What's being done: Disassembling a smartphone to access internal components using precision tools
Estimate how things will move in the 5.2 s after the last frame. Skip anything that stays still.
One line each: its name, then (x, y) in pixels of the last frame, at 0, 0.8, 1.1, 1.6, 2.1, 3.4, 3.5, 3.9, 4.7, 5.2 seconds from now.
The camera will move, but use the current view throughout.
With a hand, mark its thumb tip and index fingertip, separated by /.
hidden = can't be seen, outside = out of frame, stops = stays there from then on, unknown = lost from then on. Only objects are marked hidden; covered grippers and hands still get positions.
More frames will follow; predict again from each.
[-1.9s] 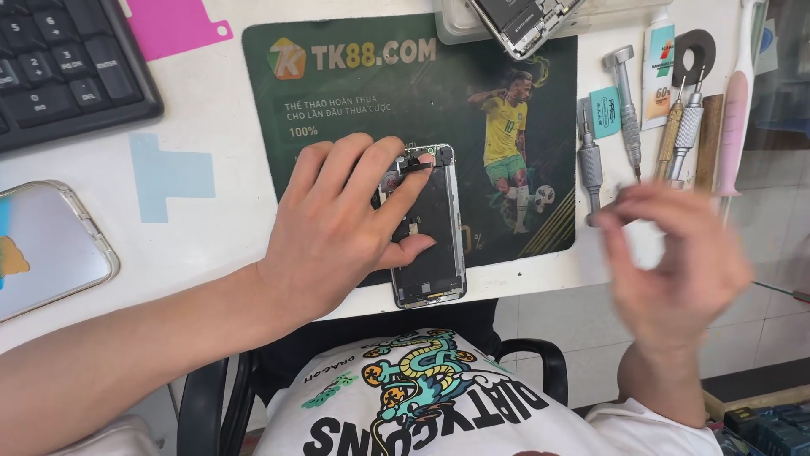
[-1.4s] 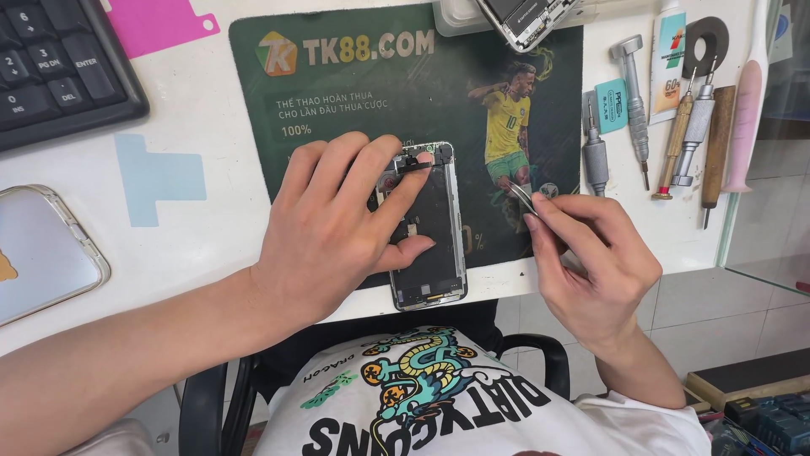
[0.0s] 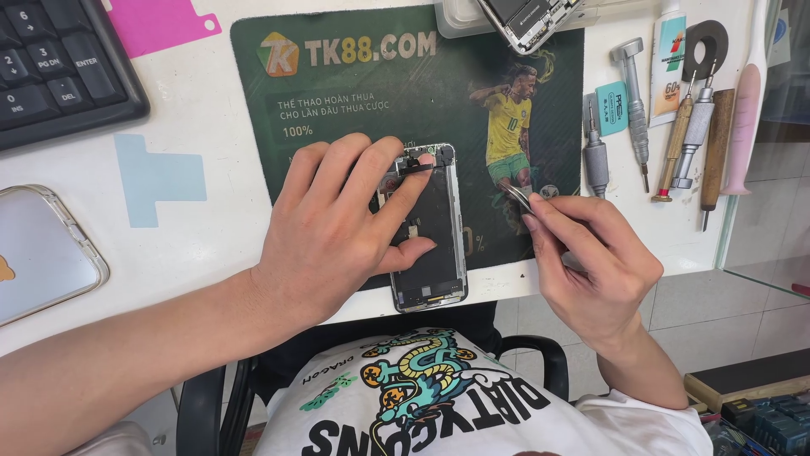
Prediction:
curved metal tweezers: (544, 222) (544, 222) (543, 222) (544, 223) (544, 224) (543, 223) (543, 223) (544, 223) (509, 188) (506, 187)
right hand: (535, 209)/(535, 202) (535, 210)/(534, 203) (536, 211)/(535, 204) (537, 213)/(535, 204) (538, 212)/(535, 203) (536, 211)/(535, 203) (537, 212)/(535, 203) (537, 211)/(535, 202) (500, 185)/(496, 177) (496, 186)/(491, 175)

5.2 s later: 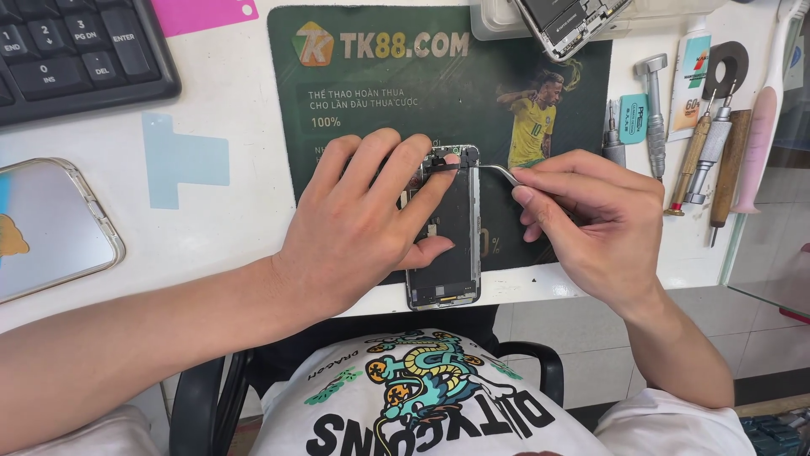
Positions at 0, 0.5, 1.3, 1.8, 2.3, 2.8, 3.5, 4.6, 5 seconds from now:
curved metal tweezers: (532, 189) (532, 189) (581, 184) (609, 170) (609, 170) hidden hidden hidden hidden
thick gray precision screwdriver: (614, 142) (614, 142) (614, 142) (654, 168) (756, 232) (607, 152) (579, 150) (524, 183) (516, 189)
left hand: (440, 243)/(438, 170) (443, 243)/(439, 172) (441, 237)/(440, 169) (441, 237)/(441, 170) (445, 233)/(437, 172) (446, 239)/(439, 169) (452, 220)/(440, 167) stops
right hand: (519, 188)/(515, 177) (521, 188)/(517, 177) (576, 172)/(582, 156) (630, 147)/(633, 138) (671, 186)/(719, 170) (560, 142)/(641, 73) (548, 130)/(605, 112) (513, 178)/(584, 149) (517, 173)/(581, 134)

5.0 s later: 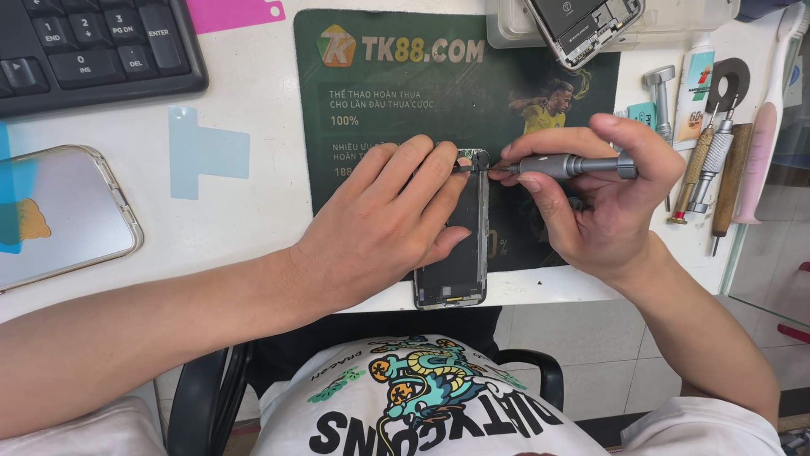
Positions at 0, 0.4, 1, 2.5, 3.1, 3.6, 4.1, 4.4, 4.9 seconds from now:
thick gray precision screwdriver: (564, 166) (542, 171) (532, 176) (528, 168) (533, 174) (532, 172) (528, 180) (530, 178) (535, 181)
right hand: (531, 175)/(597, 137) (528, 172)/(547, 138) (540, 178)/(527, 172) (503, 153)/(523, 140) (478, 183)/(536, 150) (483, 168)/(530, 147) (524, 161)/(523, 152) (504, 156)/(527, 149) (486, 170)/(531, 149)

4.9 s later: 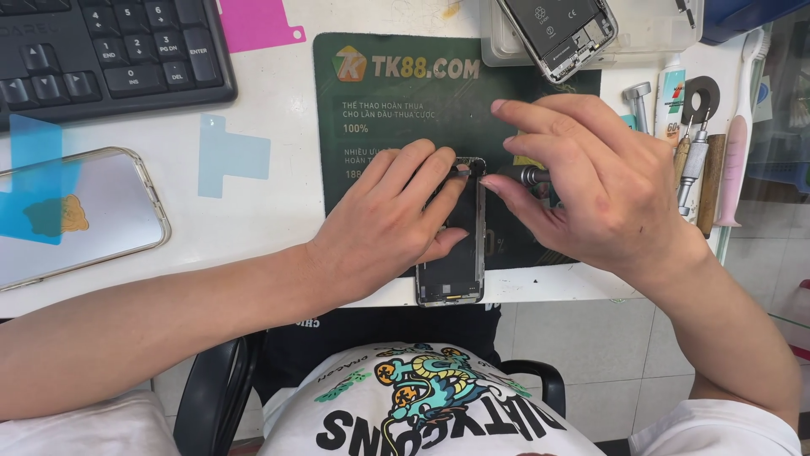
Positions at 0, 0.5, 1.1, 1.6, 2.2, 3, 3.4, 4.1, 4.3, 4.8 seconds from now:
curved metal tweezers: hidden hidden hidden (595, 175) (595, 175) (595, 175) (595, 175) (595, 175) (595, 175) (615, 171)
thick gray precision screwdriver: (526, 175) (525, 173) (542, 71) (492, 76) (499, 76) (496, 73) (502, 82) (634, 198) stops
left hand: (459, 223)/(453, 174) (460, 224)/(454, 173) (460, 227)/(453, 174) (461, 228)/(444, 180) (458, 230)/(445, 176) (462, 224)/(459, 191) (440, 164)/(423, 118) (435, 139)/(424, 72) (435, 138)/(431, 99) (403, 127)/(417, 99)
right hand: (485, 167)/(523, 149) (493, 175)/(518, 132) (510, 69)/(587, 5) (478, 79)/(509, 51) (485, 79)/(515, 46) (479, 78)/(520, 45) (487, 86)/(529, 61) (627, 180)/(622, 146) (633, 175)/(628, 143) (613, 156)/(613, 154)

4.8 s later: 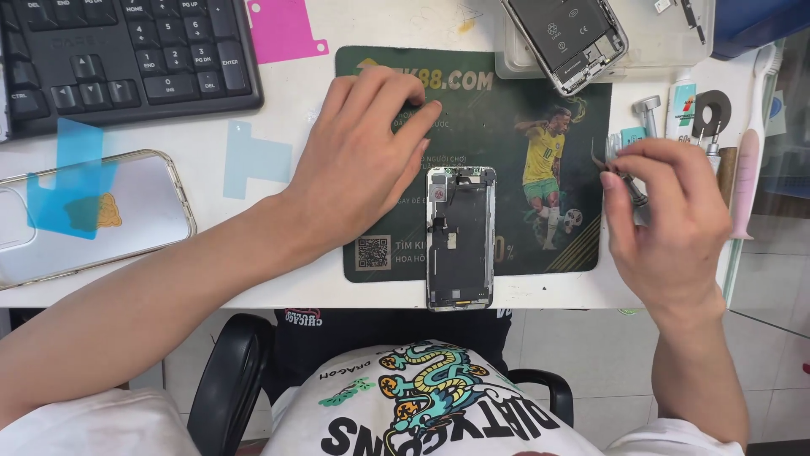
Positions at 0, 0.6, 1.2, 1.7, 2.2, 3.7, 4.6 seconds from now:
curved metal tweezers: (620, 181) (498, 129) (491, 124) (497, 127) (495, 127) stops
left hand: (414, 135)/(429, 108) (452, 196)/(447, 168) stops
right hand: (618, 166)/(619, 164) (492, 125)/(486, 107) (490, 119)/(483, 117) (502, 120)/(487, 120) (504, 120)/(484, 120) (497, 118)/(478, 116) (497, 118)/(478, 113)

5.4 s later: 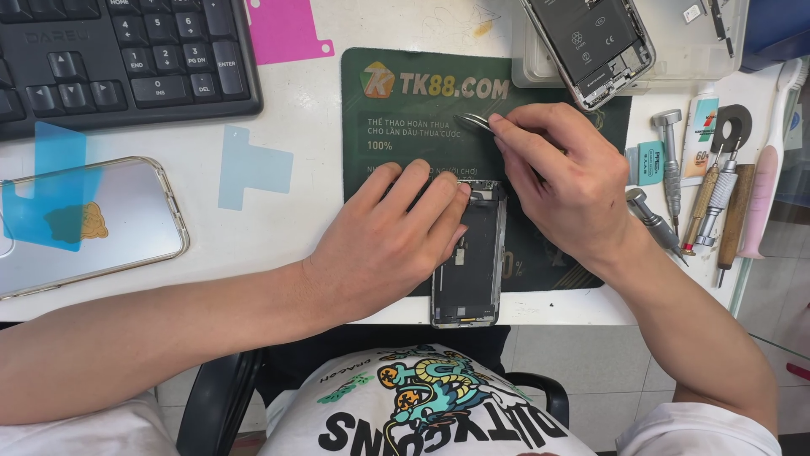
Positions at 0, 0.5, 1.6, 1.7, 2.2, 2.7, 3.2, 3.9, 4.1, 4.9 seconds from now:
phone display assembly: (468, 253) (468, 253) (468, 253) (468, 253) (468, 253) (468, 253) (468, 253) (468, 253) (468, 253) (441, 255)
curved metal tweezers: (511, 134) (510, 135) (510, 136) (510, 136) (535, 163) (539, 188) (536, 188) (535, 190) (537, 190) (549, 192)
left hand: (462, 216)/(460, 183) (464, 216)/(460, 185) (464, 215)/(461, 185) (464, 216)/(460, 184) (463, 214)/(461, 185) (496, 258)/(472, 215) (473, 259)/(485, 197) (478, 259)/(482, 196) (479, 254)/(480, 199) (415, 245)/(465, 208)
right hand: (508, 128)/(496, 120) (509, 126)/(493, 122) (511, 129)/(493, 124) (510, 127)/(494, 123) (522, 156)/(514, 148) (531, 187)/(516, 174) (531, 182)/(506, 182) (529, 182)/(508, 180) (531, 183)/(509, 180) (533, 190)/(529, 175)

